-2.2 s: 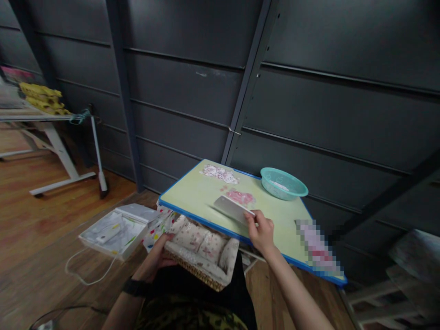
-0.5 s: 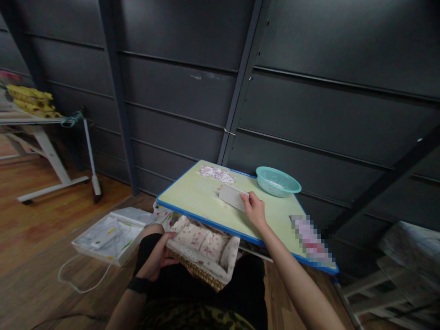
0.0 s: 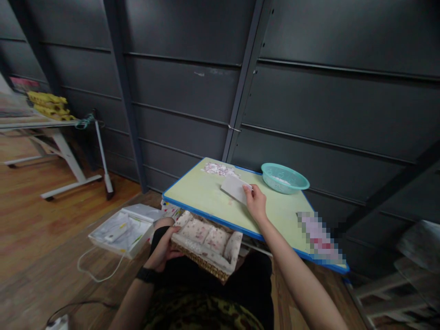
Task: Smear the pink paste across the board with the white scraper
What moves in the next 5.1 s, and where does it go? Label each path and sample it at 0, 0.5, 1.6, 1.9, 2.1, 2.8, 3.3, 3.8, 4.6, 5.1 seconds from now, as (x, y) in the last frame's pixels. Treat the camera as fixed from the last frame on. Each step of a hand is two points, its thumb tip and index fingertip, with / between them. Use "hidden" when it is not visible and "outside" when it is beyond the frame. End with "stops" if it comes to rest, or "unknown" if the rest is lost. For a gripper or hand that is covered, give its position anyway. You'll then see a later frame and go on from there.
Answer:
white plastic scraper: (235, 189) (229, 191) (224, 205) (219, 214) (230, 200) (239, 201) (241, 198) (241, 198) (237, 204) (237, 200)
right hand: (245, 186)/(245, 193) (239, 189)/(238, 195) (234, 208)/(235, 216) (230, 218)/(228, 222) (242, 202)/(242, 209) (249, 201)/(251, 208) stops

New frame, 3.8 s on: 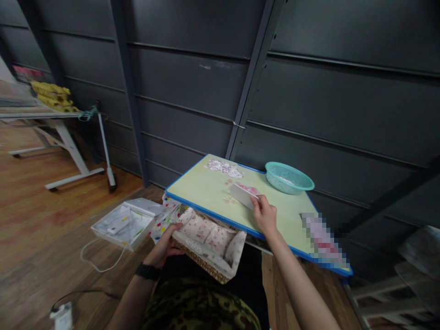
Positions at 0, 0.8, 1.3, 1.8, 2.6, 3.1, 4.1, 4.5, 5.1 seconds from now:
white plastic scraper: (243, 196) (240, 201) (240, 198) (229, 202) (228, 199) (232, 189) (232, 201) (236, 196) (215, 207)
right hand: (253, 199)/(252, 204) (251, 204)/(249, 207) (252, 201)/(252, 207) (240, 204)/(239, 210) (240, 201)/(239, 207) (240, 192)/(242, 198) (241, 204)/(241, 211) (244, 200)/(244, 206) (225, 212)/(224, 217)

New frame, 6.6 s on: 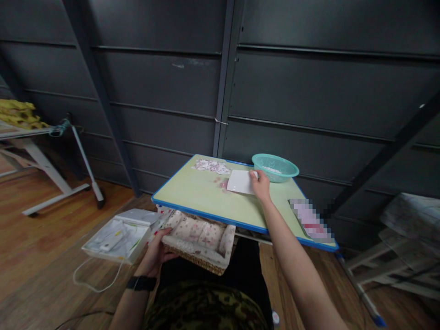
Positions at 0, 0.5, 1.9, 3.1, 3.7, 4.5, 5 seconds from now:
white plastic scraper: (241, 182) (233, 185) (227, 187) (223, 186) (223, 187) (217, 191) (213, 197)
right hand: (251, 170)/(250, 174) (239, 175)/(241, 177) (231, 181)/(237, 183) (228, 184)/(235, 189) (228, 185)/(236, 190) (221, 185)/(230, 190) (218, 191)/(225, 194)

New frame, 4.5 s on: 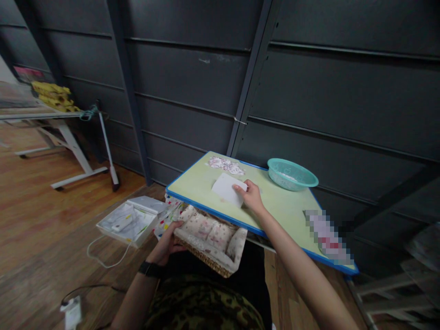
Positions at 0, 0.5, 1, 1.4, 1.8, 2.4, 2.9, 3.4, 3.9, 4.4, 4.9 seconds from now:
white plastic scraper: (229, 190) (224, 195) (227, 186) (258, 184) (254, 186) (251, 185) (249, 186) (254, 186) (242, 187) stops
right hand: (233, 184)/(242, 191) (230, 190)/(236, 195) (235, 182)/(241, 187) (269, 177)/(268, 179) (263, 178)/(262, 180) (259, 179)/(258, 180) (256, 180)/(255, 181) (261, 179)/(260, 180) (250, 182)/(249, 182) (250, 184)/(250, 183) (249, 186)/(249, 184)

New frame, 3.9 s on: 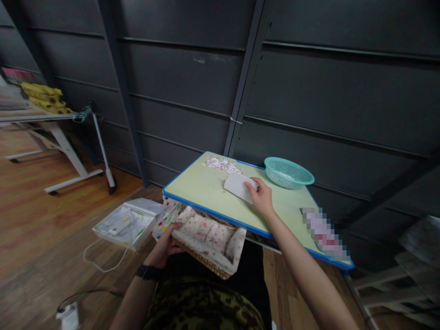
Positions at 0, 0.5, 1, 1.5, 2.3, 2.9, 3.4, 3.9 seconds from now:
white plastic scraper: (239, 187) (241, 187) (240, 187) (238, 186) (225, 194) (219, 205) (232, 190) (262, 188)
right hand: (247, 182)/(246, 182) (247, 183)/(247, 183) (247, 185)/(246, 183) (245, 186)/(245, 184) (234, 199)/(231, 196) (230, 210)/(226, 210) (241, 187)/(239, 188) (268, 181)/(271, 184)

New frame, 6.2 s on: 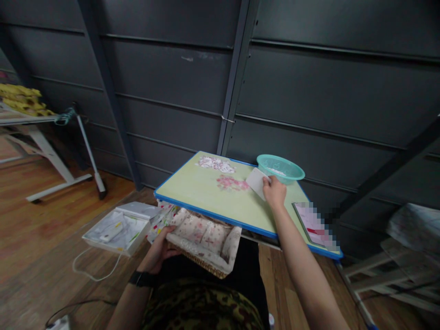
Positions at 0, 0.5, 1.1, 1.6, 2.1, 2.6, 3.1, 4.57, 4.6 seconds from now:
white plastic scraper: (258, 183) (252, 184) (245, 187) (245, 188) (237, 191) (238, 190) (237, 190) (231, 204) (232, 204)
right hand: (265, 179)/(264, 179) (258, 178)/(257, 180) (252, 181)/(251, 183) (252, 182)/(251, 185) (244, 185)/(246, 189) (243, 183)/(245, 187) (242, 183)/(243, 187) (237, 195)/(238, 199) (238, 195)/(238, 199)

